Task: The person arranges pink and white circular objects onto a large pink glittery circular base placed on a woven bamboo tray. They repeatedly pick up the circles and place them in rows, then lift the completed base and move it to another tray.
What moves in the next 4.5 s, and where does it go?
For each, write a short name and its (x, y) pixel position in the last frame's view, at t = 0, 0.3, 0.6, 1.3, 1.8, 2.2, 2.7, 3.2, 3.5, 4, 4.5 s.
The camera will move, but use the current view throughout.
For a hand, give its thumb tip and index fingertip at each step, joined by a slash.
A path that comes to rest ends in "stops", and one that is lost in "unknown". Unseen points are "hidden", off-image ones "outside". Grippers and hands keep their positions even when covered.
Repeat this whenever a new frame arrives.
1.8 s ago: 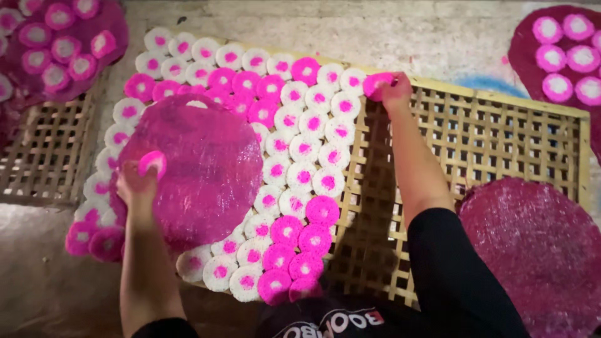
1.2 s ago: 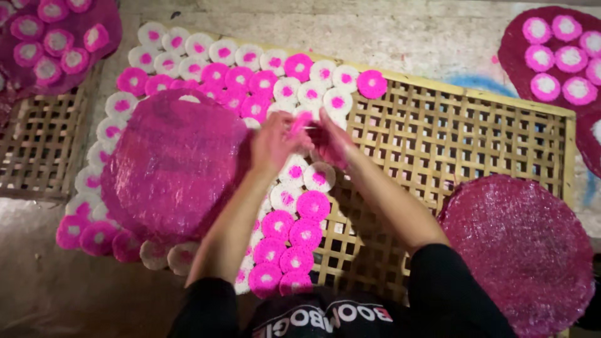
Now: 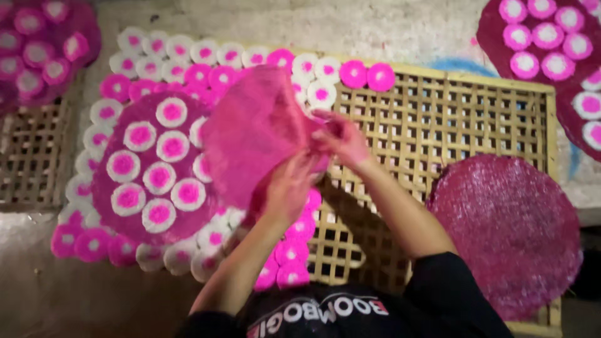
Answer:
round pink glossy sheet: (263, 136) (444, 167) (502, 224) (428, 244) stops
white disc with pink center: (199, 132) (199, 132) (199, 132) (240, 161) (299, 108) (281, 105) (262, 104) stops
white disc with pink center: (172, 113) (172, 113) (172, 113) (172, 113) (172, 113) (113, 126) (256, 124) (327, 109) (305, 105) (275, 103) (275, 103)
white disc with pink center: (173, 146) (173, 146) (173, 146) (173, 146) (173, 146) (173, 146) (173, 146) (173, 146) (133, 158) (270, 138) (291, 121)
white disc with pink center: (205, 167) (205, 167) (205, 167) (205, 167) (205, 167) (205, 167) (205, 167) (205, 167) (205, 167) (205, 167) (159, 173)
left hand: (300, 178)/(314, 155) (251, 166)/(242, 150) (169, 145)/(152, 130) (237, 168)/(229, 149) (114, 129)/(94, 123) (117, 132)/(104, 124) (205, 155)/(199, 137) (133, 158)/(117, 144) (129, 156)/(118, 152) (183, 171)/(175, 156) (153, 178)/(146, 172)
right hand: (332, 130)/(328, 118) (522, 193)/(528, 180) (571, 257)/(577, 251) (292, 173)/(280, 172) (309, 106)/(311, 92) (295, 103)/(299, 88) (273, 123)/(272, 119) (334, 108)/(339, 99) (311, 110)/(317, 96) (269, 134)/(271, 126) (293, 122)/(297, 108)

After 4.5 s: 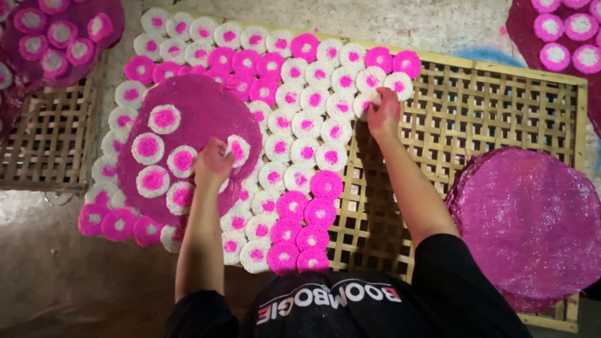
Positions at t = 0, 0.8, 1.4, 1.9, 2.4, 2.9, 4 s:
white disc with pink center: (366, 103) (354, 96) stops
white disc with pink center: (236, 150) (368, 125) (331, 132) stops
white disc with pink center: (222, 183) (222, 183) (199, 176) (329, 146) (344, 132) (375, 127) (375, 127)
white disc with pink center: (181, 197) (181, 197) (181, 197) (181, 197) (174, 176) (277, 189) (364, 170)
white disc with pink center: (183, 161) (183, 161) (183, 161) (183, 161) (183, 161) (183, 161) (324, 198)
left hand: (231, 155)/(223, 149) (310, 140)/(306, 126) (206, 181)/(199, 179) (206, 174)/(190, 160) (171, 175)/(157, 162) (254, 191)/(247, 175) (328, 227)/(324, 206)
right hand: (371, 103)/(378, 89) (370, 128)/(370, 117) (306, 163)/(304, 154) (334, 142)/(334, 131) (345, 130)/(353, 115) (297, 175)/(293, 170) (341, 194)/(334, 190)

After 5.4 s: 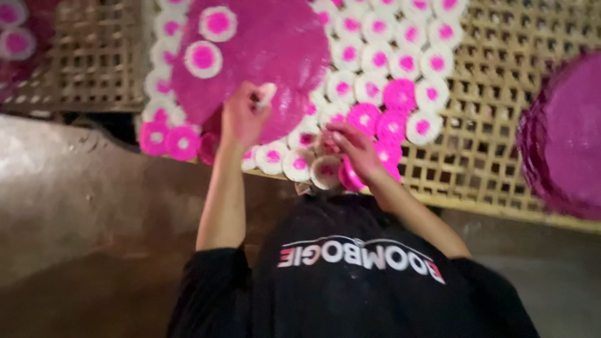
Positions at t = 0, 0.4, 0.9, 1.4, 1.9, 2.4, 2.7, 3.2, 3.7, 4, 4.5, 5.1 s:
round pink glossy sheet: (252, 58) (252, 58) (252, 58) (252, 58) (252, 58) (252, 58) (252, 58) (252, 58) (277, 51) (277, 49) (312, 35) outside
white disc with pink center: (265, 96) (421, 137) (416, 134) (423, 147) stops
white disc with pink center: (203, 59) (203, 59) (203, 59) (220, 52) (424, 156) (416, 169) (416, 179) stops
white disc with pink center: (218, 23) (218, 23) (218, 23) (218, 23) (218, 23) (212, 15) outside (476, 46) (491, 1) (484, 16) (499, 15) (499, 15)
left hand: (267, 112)/(261, 104) (340, 148)/(335, 128) (214, 76)/(202, 63) (229, 59)/(219, 55) (292, 101)/(283, 79) (204, 23)/(185, 8) (265, 12)/outside (379, 75)/(369, 37) (339, 66)/(319, 38) (333, 59)/(324, 42) (354, 38)/(352, 34) (451, 108)/(453, 83)
right hand: (339, 136)/(331, 127) (419, 139)/(421, 129) (420, 138)/(441, 123) (395, 139)/(405, 127) (425, 158)/(431, 145) (421, 169)/(440, 152) (414, 138)/(426, 120) (461, 54)/(468, 42) (476, 12)/outside (484, 5)/outside outside outside

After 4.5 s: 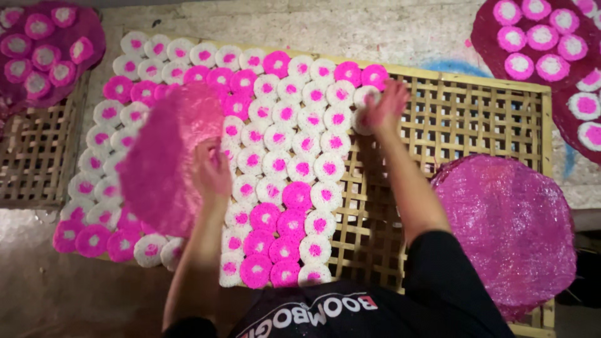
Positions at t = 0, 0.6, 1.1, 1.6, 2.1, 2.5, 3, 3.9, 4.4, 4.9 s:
round pink glossy sheet: (176, 160) (477, 195) (424, 220) stops
stack of round pink sheets: hidden hidden hidden hidden (80, 85) (125, 72) (98, 84) (59, 146) (72, 166) (210, 222)
pink disc with white center: hidden hidden hidden hidden (99, 90) (99, 90) (99, 90) (70, 156) (58, 187) (216, 273)
pink disc with white center: hidden hidden hidden hidden (90, 52) (90, 52) (90, 52) (48, 101) (52, 131) (232, 221)
pink disc with white center: hidden hidden hidden hidden (79, 56) (79, 56) (79, 56) (41, 107) (59, 128) (225, 190)
pink disc with white center: hidden hidden hidden hidden (64, 94) (64, 94) (58, 119) (51, 150) (54, 171) (204, 225)
pink disc with white center: hidden hidden hidden hidden (87, 111) (87, 111) (78, 140) (68, 175) (61, 206) (197, 267)
pink disc with white center: hidden hidden hidden hidden (63, 123) (63, 123) (49, 150) (30, 185) (16, 207) (155, 251)
pink disc with white center: hidden hidden hidden hidden (33, 78) (33, 78) (17, 100) outside (10, 132) (185, 181)
pink disc with white center: hidden hidden hidden hidden (45, 103) (45, 103) (30, 127) (10, 159) (18, 163) (166, 204)
left hand: (224, 154)/(222, 149) (301, 226)/(298, 203) (226, 244)/(218, 225) (107, 312)/(89, 302) (90, 315)/(74, 305) (51, 288)/(39, 268) outside outside outside (137, 190)/(151, 178)
right hand: (361, 101)/(376, 83) (529, 222)/(539, 210) (485, 218)/(513, 216) (223, 185)/(222, 171) (124, 160)/(121, 153) (106, 121)/(98, 108) (45, 88)/(45, 83) (108, 132)/(124, 128) (108, 161)/(112, 150) (252, 255)/(254, 246)

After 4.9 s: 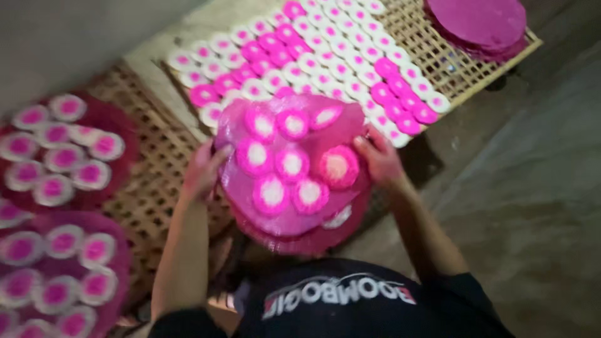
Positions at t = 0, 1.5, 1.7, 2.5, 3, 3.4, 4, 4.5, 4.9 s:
stack of round pink sheets: (293, 164) (247, 153) stops
pink disc with white center: (338, 166) (328, 78) (344, 68) (325, 52) (295, 56) stops
pink disc with white center: (325, 116) (291, 73) (291, 73) (267, 87) (332, 69) (324, 89) (315, 86) (306, 83) (306, 83)
pink disc with white center: (293, 123) (228, 119) (228, 119) (228, 119) (228, 119) (226, 129) (300, 92) (322, 111) (311, 107)
pink disc with white center: (292, 163) (247, 152) (247, 152) (247, 152) (247, 152) (247, 152) (247, 152) (236, 158) (260, 138)
pink disc with white center: (310, 195) (279, 180) stops
pink disc with white center: (271, 192) (248, 182) stops
pink disc with white center: (260, 124) (207, 115) stops
pink disc with white center: (254, 156) (225, 172) stops
left hand: (229, 145)/(232, 136) (310, 103)/(304, 108) (339, 101)/(320, 94) (269, 99)/(262, 103) (229, 121)/(209, 125) (221, 138)/(209, 146) (300, 115)/(290, 108) (234, 156)/(218, 153) (272, 141)/(264, 142)
right hand: (357, 137)/(353, 131) (351, 106)/(345, 107) (327, 91)/(320, 91) (325, 76)/(325, 70) (336, 78)/(331, 71) (330, 98)/(327, 85) (312, 87)/(306, 92) (332, 118)/(328, 107) (325, 122)/(320, 119)

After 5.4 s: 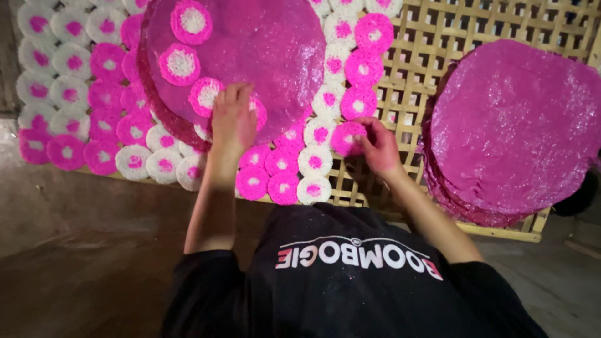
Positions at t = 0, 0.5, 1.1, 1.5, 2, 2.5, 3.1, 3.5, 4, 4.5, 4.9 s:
pink disc with white center: (348, 139) (342, 134) (341, 109) stops
pink disc with white center: (252, 114) (278, 126) (335, 146) (339, 138) (346, 145) stops
pink disc with white center: (207, 97) (207, 97) (201, 69) (207, 72) (365, 154) (341, 172) (342, 194) stops
pink disc with white center: (192, 22) (192, 22) hidden hidden hidden hidden (140, 38) (330, 32) outside outside outside
pink disc with white center: (179, 64) (179, 64) (179, 64) (179, 64) (179, 64) (179, 64) (179, 64) (179, 64) (303, 42) (291, 46) outside
left hand: (254, 112)/(247, 85) (284, 127)/(277, 125) (200, 72)/(180, 60) (202, 71)/(196, 71) (339, 139)/(333, 117) (325, 129)/(321, 114) (175, 33)/(151, 28) (311, 23)/(305, 16) (276, 65)/(256, 47) (264, 59)/(243, 52) (417, 30)/(407, 17)
right hand: (357, 134)/(355, 120) (344, 131)/(342, 123) (340, 150)/(343, 133) (345, 140)/(353, 116) (364, 154)/(360, 136) (343, 170)/(345, 154) (338, 152)/(341, 137) (344, 30)/(332, 27) outside outside (428, 9)/(408, 22)

